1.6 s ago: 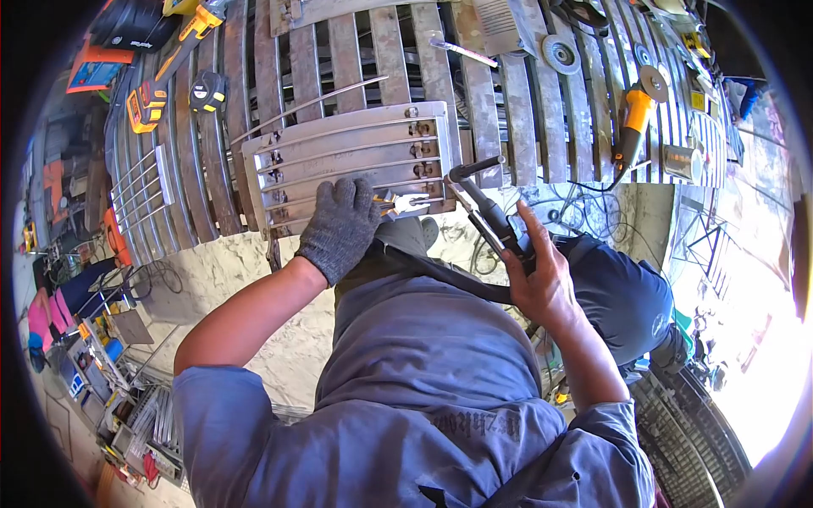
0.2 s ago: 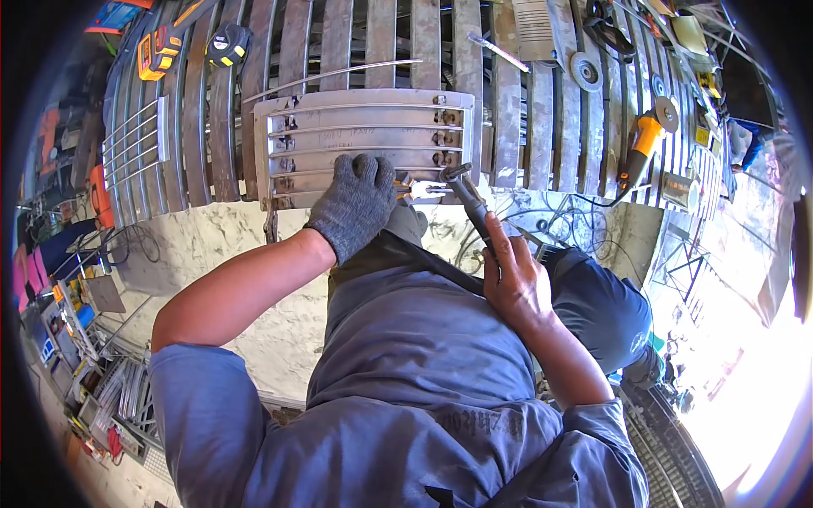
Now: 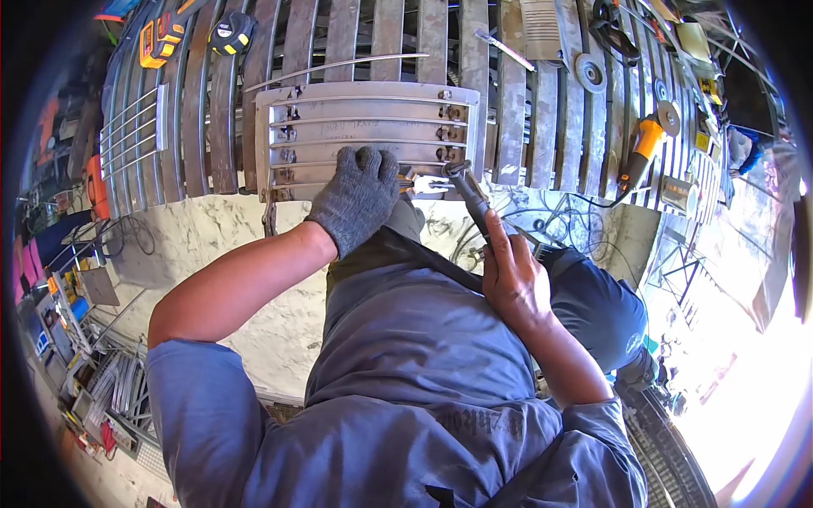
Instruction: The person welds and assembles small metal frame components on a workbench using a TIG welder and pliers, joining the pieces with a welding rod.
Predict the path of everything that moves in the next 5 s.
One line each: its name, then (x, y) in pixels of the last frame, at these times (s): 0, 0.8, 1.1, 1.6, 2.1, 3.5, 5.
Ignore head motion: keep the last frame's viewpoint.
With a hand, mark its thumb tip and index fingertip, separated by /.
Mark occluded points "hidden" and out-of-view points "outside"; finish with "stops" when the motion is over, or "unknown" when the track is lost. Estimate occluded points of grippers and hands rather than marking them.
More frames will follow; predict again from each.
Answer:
black TIG welding torch: (474, 202) (473, 202) (491, 204) (481, 203) (474, 204) (500, 206) (541, 229)
right hand: (493, 253)/(491, 212) (489, 263)/(488, 212) (503, 253)/(519, 211) (499, 254)/(501, 210) (495, 254)/(490, 213) (512, 252)/(538, 210) (536, 270)/(567, 237)

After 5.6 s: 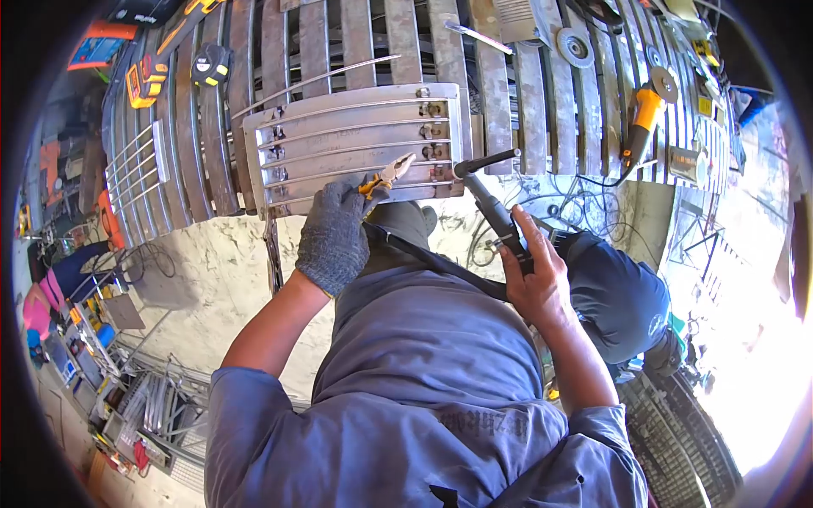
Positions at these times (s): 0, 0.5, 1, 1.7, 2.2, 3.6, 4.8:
black TIG welding torch: (492, 207) (469, 192) (459, 194) (453, 195) (452, 195) (537, 225) (210, 245)
yellow-handled pliers: (382, 179) (341, 166) (339, 169) (341, 170) (338, 170) (325, 180) (213, 180)
left hand: (355, 220)/(365, 192) (329, 211)/(320, 190) (325, 208)/(321, 197) (327, 208)/(321, 195) (325, 207)/(318, 195) (322, 218)/(312, 210) (242, 334)/(243, 310)
right hand: (507, 252)/(518, 206) (485, 236)/(471, 185) (473, 235)/(451, 189) (467, 237)/(442, 193) (471, 240)/(444, 195) (533, 302)/(595, 251) (228, 343)/(221, 292)

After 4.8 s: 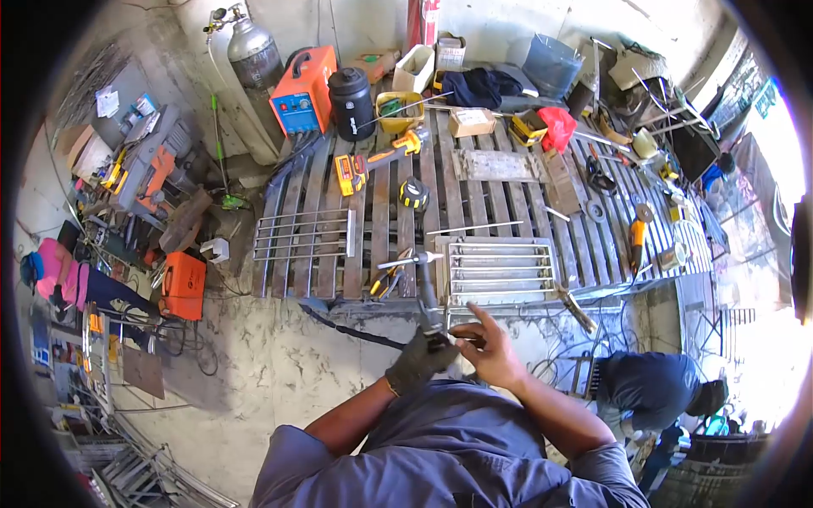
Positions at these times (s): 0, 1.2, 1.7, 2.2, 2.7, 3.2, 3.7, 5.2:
black TIG welding torch: (427, 295) (478, 317) (382, 246) (380, 246) (386, 236) (378, 269) (378, 269) hidden
left hand: (456, 350)/(455, 337) (470, 361)/(469, 343) (387, 266)/(373, 269) (384, 263)/(373, 270) (385, 257)/(372, 257) (374, 422)/(359, 411) outside (188, 370)/(191, 372)
right hand: (457, 345)/(470, 303) (500, 381)/(497, 368) (525, 397)/(528, 381) (530, 377)/(529, 358) (544, 326)/(533, 310) (482, 353)/(462, 339) (328, 475)/(306, 462) (122, 204)/(128, 187)

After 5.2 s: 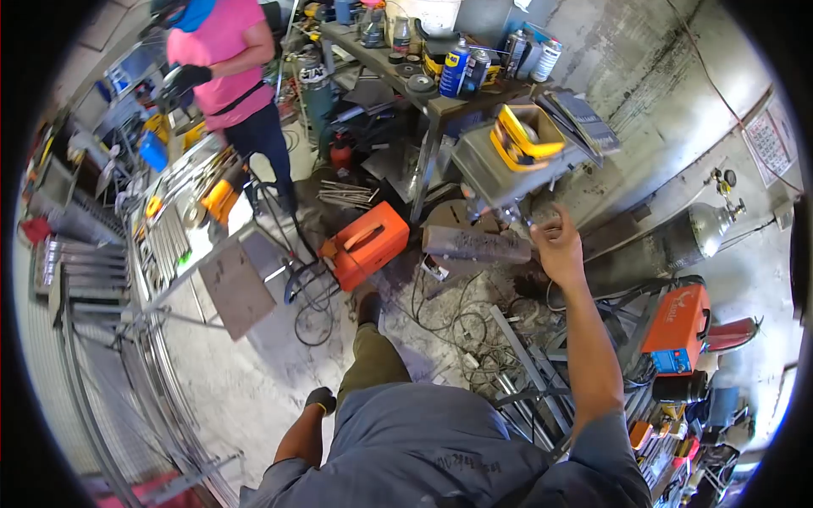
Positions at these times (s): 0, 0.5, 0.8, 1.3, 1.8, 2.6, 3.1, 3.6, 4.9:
small metal piece: hidden hidden hidden hidden hidden (407, 157) (410, 306) outside outside
left hand: (335, 400)/(330, 398) (341, 231)/(339, 234) (392, 195)/(390, 196) (424, 182)/(424, 181) (421, 180)/(421, 178) (392, 167)/(393, 163) (410, 296)/(414, 300) outside outside
right hand: (531, 230)/(551, 210) (519, 210)/(535, 205) (532, 242)/(536, 245) (531, 277)/(537, 264) (534, 283)/(542, 298) (510, 200)/(509, 201) (429, 351)/(453, 348) outside outside

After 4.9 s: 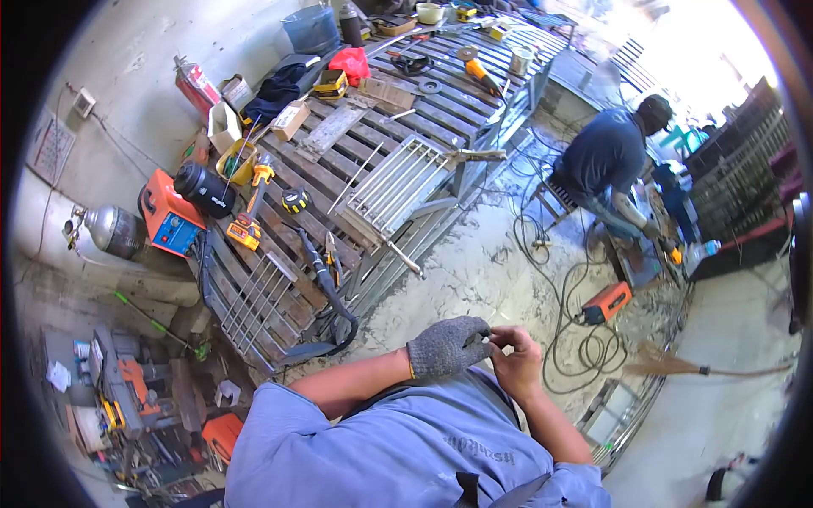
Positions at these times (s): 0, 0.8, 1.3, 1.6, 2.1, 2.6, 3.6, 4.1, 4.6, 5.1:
black TIG welding torch: (318, 263) (318, 263) (318, 263) (318, 263) (318, 263) (318, 263) (318, 263) (318, 263) (307, 253) (325, 221)
small metal piece: (486, 337) hidden hidden hidden (452, 184) (486, 180) hidden hidden hidden hidden
left hand: (489, 349)/(488, 334) (366, 147)/(367, 153) (336, 132)/(331, 135) (342, 116)/(350, 123) (449, 182)/(457, 188) (488, 172)/(484, 176) (445, 169)/(443, 165) (438, 166)/(435, 163) (316, 259)/(307, 271) (347, 228)/(343, 244)
right hand: (488, 345)/(494, 332) (550, 202)/(545, 196) (624, 267)/(623, 264) (592, 225)/(594, 226) (540, 164)/(537, 158) (514, 153)/(503, 148) (540, 149)/(533, 142) (527, 142)/(518, 134) (515, 145)/(505, 136) (506, 133)/(493, 124)

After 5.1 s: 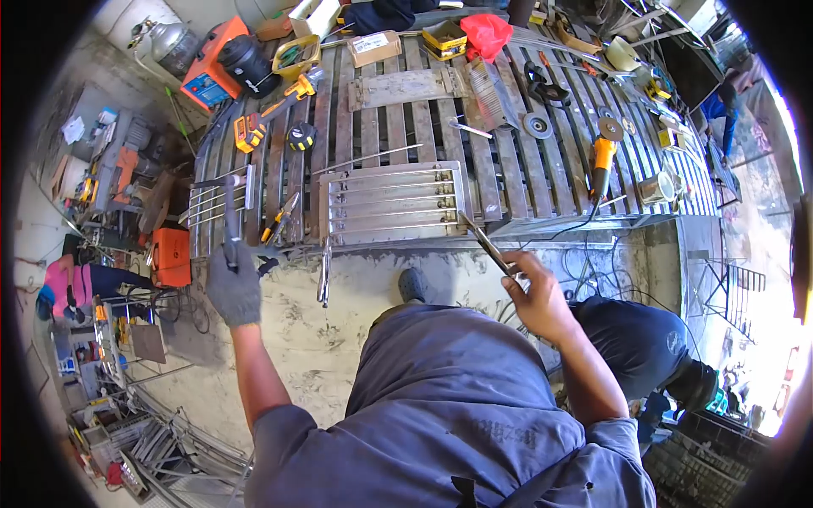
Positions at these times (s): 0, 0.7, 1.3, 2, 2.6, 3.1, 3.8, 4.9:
black TIG welding torch: (231, 222) (600, 293) (515, 269) (500, 256) (499, 250) (496, 248) (490, 249) (484, 249)
left hand: (242, 245)/(234, 253) (477, 323)/(479, 313) (444, 244)/(446, 234) (441, 245)/(449, 226) (441, 246)/(449, 228) (447, 232)/(444, 221) (447, 233)/(449, 224) (451, 234)/(452, 225)
right hand: (507, 282)/(506, 258) (580, 308)/(588, 292) (522, 300)/(538, 262) (507, 291)/(520, 259) (508, 283)/(520, 251) (502, 277)/(513, 244) (496, 280)/(507, 246) (486, 282)/(500, 246)

